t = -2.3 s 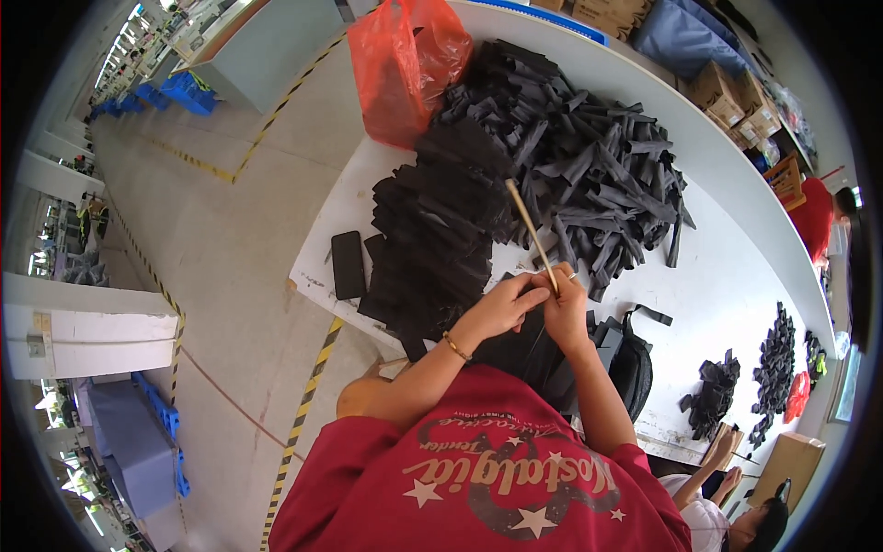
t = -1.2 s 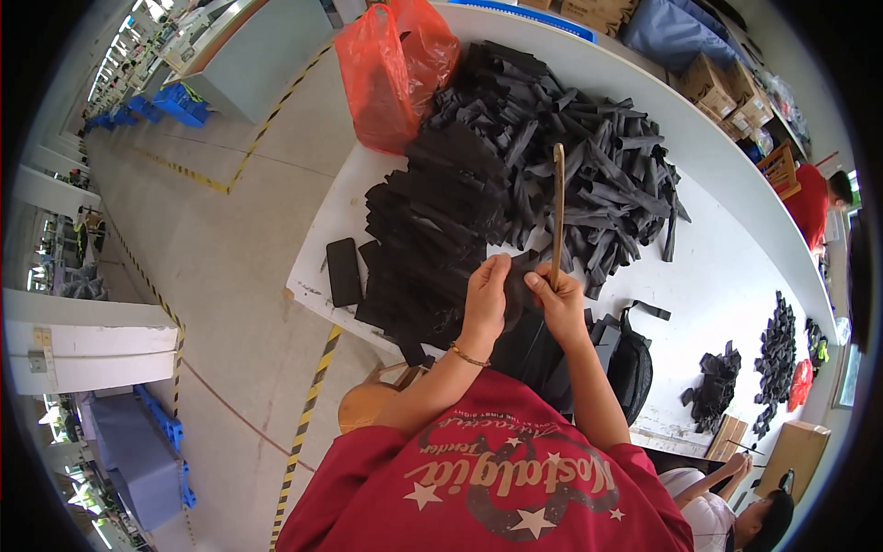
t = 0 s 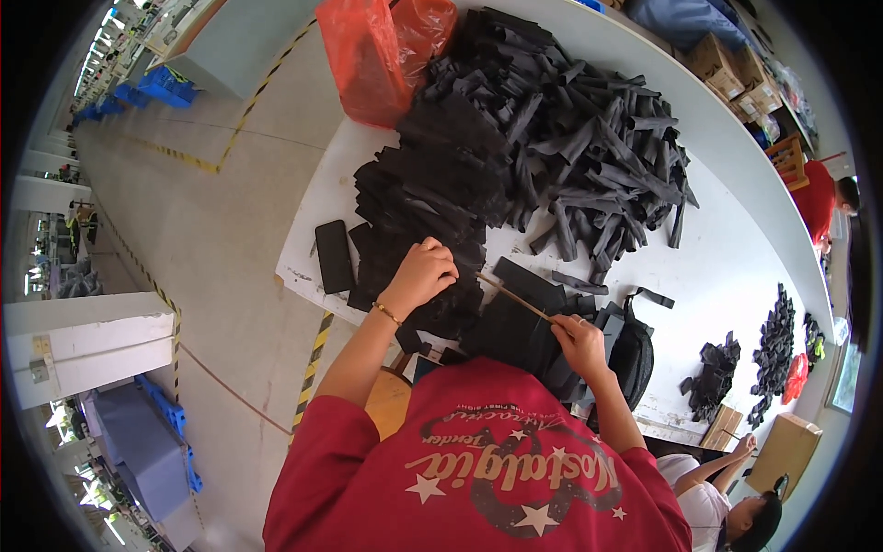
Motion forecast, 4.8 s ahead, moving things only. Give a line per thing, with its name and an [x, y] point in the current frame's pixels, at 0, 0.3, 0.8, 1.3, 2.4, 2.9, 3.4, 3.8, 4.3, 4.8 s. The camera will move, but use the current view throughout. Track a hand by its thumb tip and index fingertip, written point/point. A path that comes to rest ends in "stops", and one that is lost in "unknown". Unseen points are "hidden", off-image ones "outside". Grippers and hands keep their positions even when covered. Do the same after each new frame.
wooden stick: [519, 299] [517, 302] [461, 281] [482, 313] [599, 188] [620, 170] [569, 208] [626, 184] [531, 279] [500, 297]
black fabric strip: [453, 272] [455, 273] [466, 290] [450, 281] [539, 280] [555, 269] [521, 272] [554, 257] hidden hidden
black fabric strip: hidden hidden hidden hidden hidden hidden hidden hidden [448, 282] [466, 286]
left hand: [451, 282]/[453, 276] [452, 276]/[453, 270] [454, 261]/[454, 241] [439, 243]/[445, 247] [537, 288]/[537, 302] [520, 344]/[514, 357] [512, 259]/[515, 259] [534, 317]/[531, 333] [449, 285]/[448, 281] [471, 292]/[470, 287]
right hand: [557, 327]/[557, 319] [556, 328]/[556, 319] [497, 320]/[492, 305] [512, 355]/[511, 344] [554, 259]/[551, 263] [586, 223]/[575, 232] [533, 272]/[535, 282] [586, 231]/[578, 239] [566, 314]/[564, 306] [531, 316]/[529, 303]

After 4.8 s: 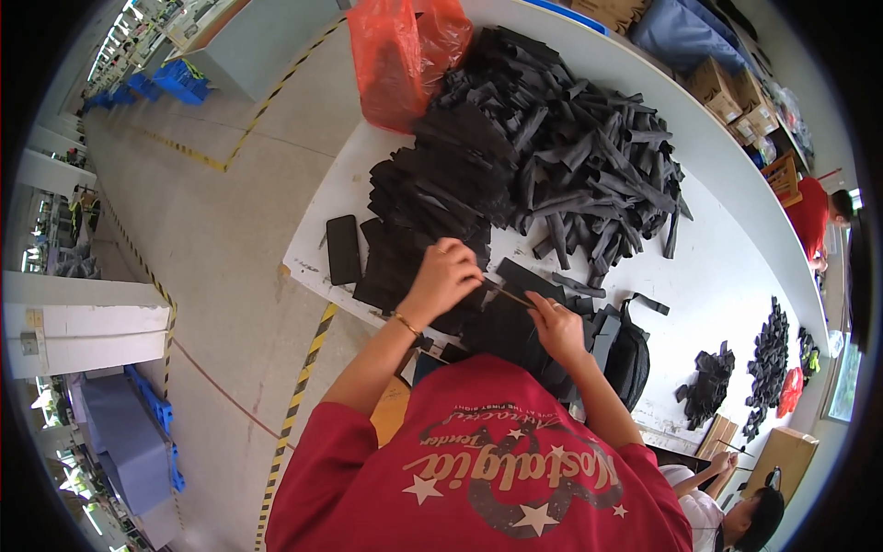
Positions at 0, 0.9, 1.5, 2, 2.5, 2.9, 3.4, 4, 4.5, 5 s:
wooden stick: [504, 293] [473, 301] [507, 319] [519, 373] [577, 220] [575, 223] [622, 173] [527, 213] [549, 252] [517, 318]
black fabric strip: [472, 279] [456, 282] [488, 288] [447, 288] [486, 297] [511, 281] [565, 254] [517, 271] hidden hidden
left hand: [476, 284]/[476, 280] [444, 242]/[447, 247] [468, 253]/[490, 265] [402, 224]/[417, 242] [439, 241]/[454, 256] [468, 240]/[480, 247] [511, 294]/[518, 303] [491, 237]/[503, 248] [476, 264]/[475, 258] [422, 290]/[423, 285]
right hand: [533, 311]/[531, 299] [505, 340]/[503, 328] [530, 356]/[526, 347] [558, 410]/[556, 402] [527, 287]/[525, 278] [521, 290]/[526, 286] [580, 233]/[589, 243] [534, 277]/[539, 277] [578, 291]/[580, 287] [555, 342]/[556, 335]

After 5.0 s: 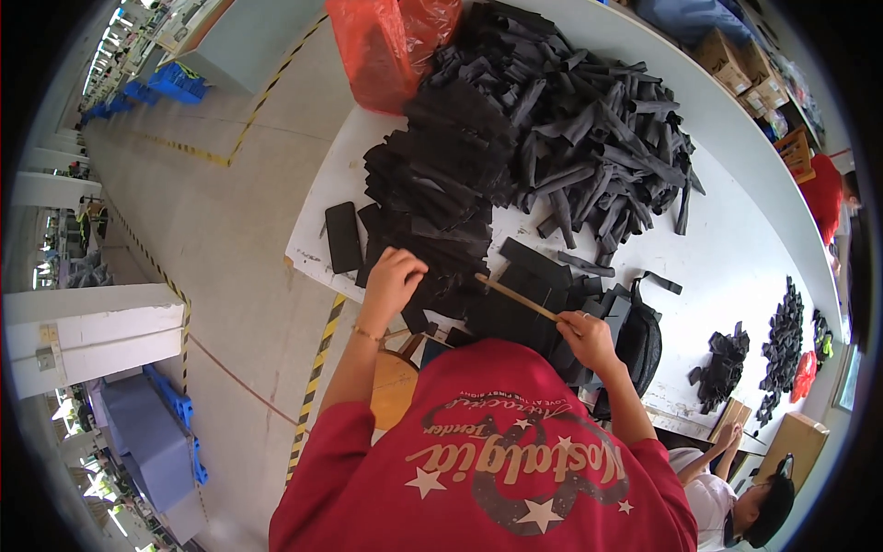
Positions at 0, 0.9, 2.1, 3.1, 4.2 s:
wooden stick: [521, 299] [476, 294] [532, 335] [618, 136] [601, 164]
black fabric strip: hidden [453, 288] [458, 271] [565, 231] hidden
left hand: [422, 275]/[423, 270] [456, 293]/[454, 290] [424, 223]/[434, 225] [513, 323]/[510, 336] [398, 248]/[403, 252]
right hand: [561, 325]/[563, 317] [505, 313]/[502, 301] [555, 368]/[563, 364] [587, 195]/[576, 208] [601, 223]/[605, 217]

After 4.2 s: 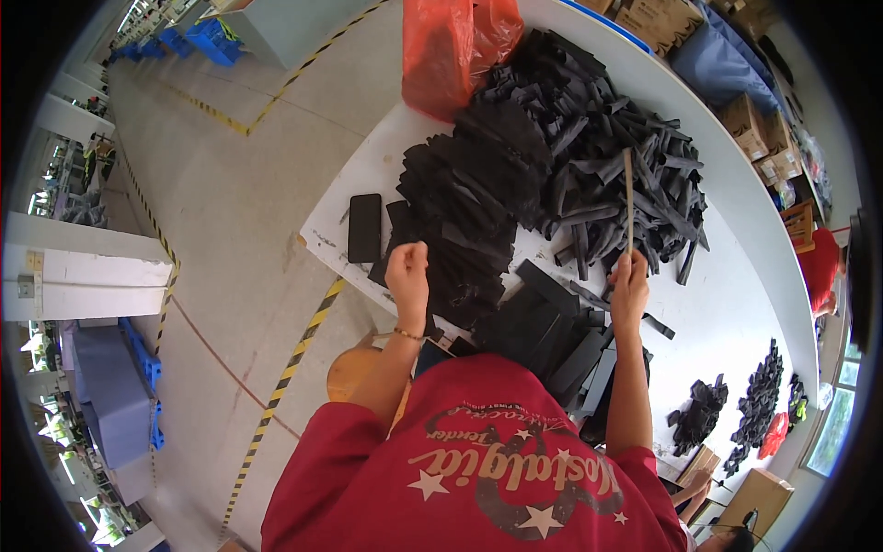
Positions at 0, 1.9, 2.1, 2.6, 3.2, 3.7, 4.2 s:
wooden stick: [629, 207] [524, 346] [520, 321] [545, 323] [640, 199] [577, 209] [631, 198]
black fabric strip: hidden [487, 295] [498, 286] [457, 240] [557, 289] [548, 274] hidden
left hand: [426, 248]/[428, 253] [471, 248]/[483, 252] [472, 245]/[492, 247] [456, 239]/[469, 247] [542, 327]/[534, 350] [543, 256]/[551, 264] [472, 287]/[470, 287]
right hand: [619, 260]/[622, 255] [546, 380]/[543, 370] [545, 370]/[545, 359] [549, 368]/[562, 361] [589, 248]/[588, 257] [560, 279]/[560, 282] [623, 252]/[629, 247]

